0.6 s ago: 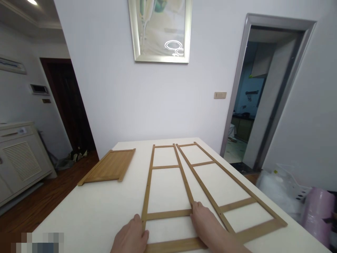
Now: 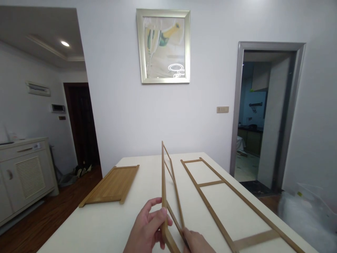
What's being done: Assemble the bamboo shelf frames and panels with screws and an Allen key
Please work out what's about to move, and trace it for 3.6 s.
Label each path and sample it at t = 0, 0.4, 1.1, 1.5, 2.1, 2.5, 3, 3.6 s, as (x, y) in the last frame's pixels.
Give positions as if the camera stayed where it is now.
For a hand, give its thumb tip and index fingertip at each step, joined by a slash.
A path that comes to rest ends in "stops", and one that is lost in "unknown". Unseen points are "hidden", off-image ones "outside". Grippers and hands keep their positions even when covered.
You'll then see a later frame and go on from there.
bamboo ladder-shaped side frame: (226, 205) (226, 205) (226, 205) (227, 204) (227, 202) (211, 191) (179, 190) (177, 191)
left hand: (165, 205)/(164, 200) (178, 206)/(175, 205) (166, 191)/(167, 202) (169, 198)/(170, 212) (165, 203)/(163, 215) (170, 200)/(168, 195) (176, 197)/(174, 187) (174, 196)/(174, 186)

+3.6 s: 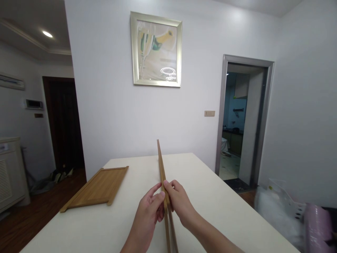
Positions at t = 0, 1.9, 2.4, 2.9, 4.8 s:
bamboo ladder-shaped side frame: (163, 188) hidden hidden (145, 210) (144, 214)
bamboo ladder-shaped side frame: (166, 188) (211, 193) (209, 194) (207, 195) (212, 196)
right hand: (164, 179)/(167, 189) (213, 226)/(210, 222) unknown

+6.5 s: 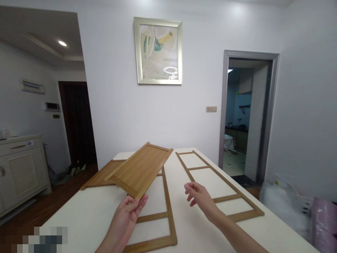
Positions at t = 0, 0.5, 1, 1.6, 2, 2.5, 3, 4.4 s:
solid bamboo shelf panel: (141, 169) (173, 169) (165, 170) (146, 174) (144, 178) (144, 179) (144, 181) (146, 183)
left hand: (140, 199)/(133, 204) (163, 213)/(160, 213) (124, 190)/(129, 187) (122, 215)/(123, 212) (120, 223)/(124, 216) (116, 226)/(121, 219) (115, 226)/(119, 218) (119, 224)/(124, 216)
right hand: (186, 184)/(185, 189) (177, 199)/(174, 192) (180, 194)/(176, 187) (166, 193)/(163, 186) (166, 197)/(164, 195) (170, 209)/(171, 213) (171, 209)/(173, 212) (170, 208)/(173, 209)

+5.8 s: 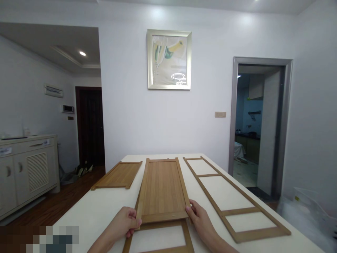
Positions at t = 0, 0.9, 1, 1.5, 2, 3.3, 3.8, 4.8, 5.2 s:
solid bamboo shelf panel: (163, 188) (158, 199) (158, 200) (157, 199) (158, 200) (158, 198) (158, 199) (162, 195) (163, 187)
left hand: (144, 219)/(135, 223) (133, 225)/(129, 228) (133, 226)/(129, 228) (134, 227)/(127, 230) (134, 217)/(126, 229) (137, 227)/(127, 226) (133, 233)/(127, 225) (140, 206)/(139, 209) (143, 210)/(144, 206)
right hand: (186, 205)/(183, 202) (182, 211)/(183, 215) (182, 211)/(184, 215) (181, 213)/(184, 220) (186, 210)/(185, 218) (183, 215)/(182, 205) (184, 224)/(181, 204) (188, 207)/(187, 199) (189, 209)/(189, 197)

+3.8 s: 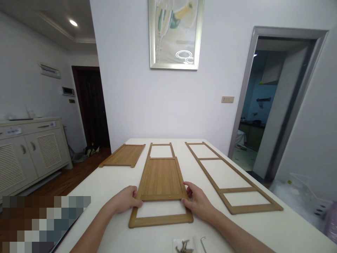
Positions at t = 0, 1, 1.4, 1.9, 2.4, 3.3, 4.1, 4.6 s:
solid bamboo shelf panel: (162, 177) (166, 174) (167, 167) (167, 162) (170, 160) (198, 161) (216, 173) (219, 174)
left hand: (139, 203)/(134, 197) (145, 183)/(145, 185) (148, 186)/(149, 183) (153, 182)/(152, 173) (154, 179)/(151, 175) (144, 178)/(141, 182) (143, 188)/(137, 193) (139, 192)/(137, 194)
right hand: (185, 199)/(183, 182) (190, 185)/(189, 179) (190, 186)/(191, 177) (192, 187)/(190, 183) (188, 185)/(193, 189) (216, 167)/(217, 164) (232, 176)/(233, 177) (245, 182)/(240, 182)

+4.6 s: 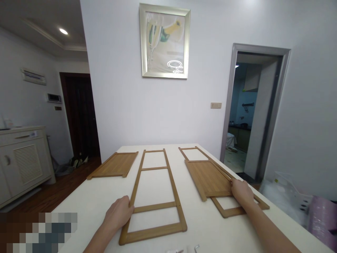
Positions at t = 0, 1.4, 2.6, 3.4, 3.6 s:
bamboo ladder-shaped side frame: (154, 184) (155, 182) (154, 174) (148, 173) (149, 173)
left hand: (130, 204)/(129, 206) (129, 206)/(129, 203) (153, 192)/(154, 189) (138, 188)/(137, 192) (140, 190)/(139, 194)
right hand: (235, 184)/(230, 184) (187, 197)/(182, 195) (172, 201)/(169, 197) (178, 227)/(177, 225) outside/(179, 247)

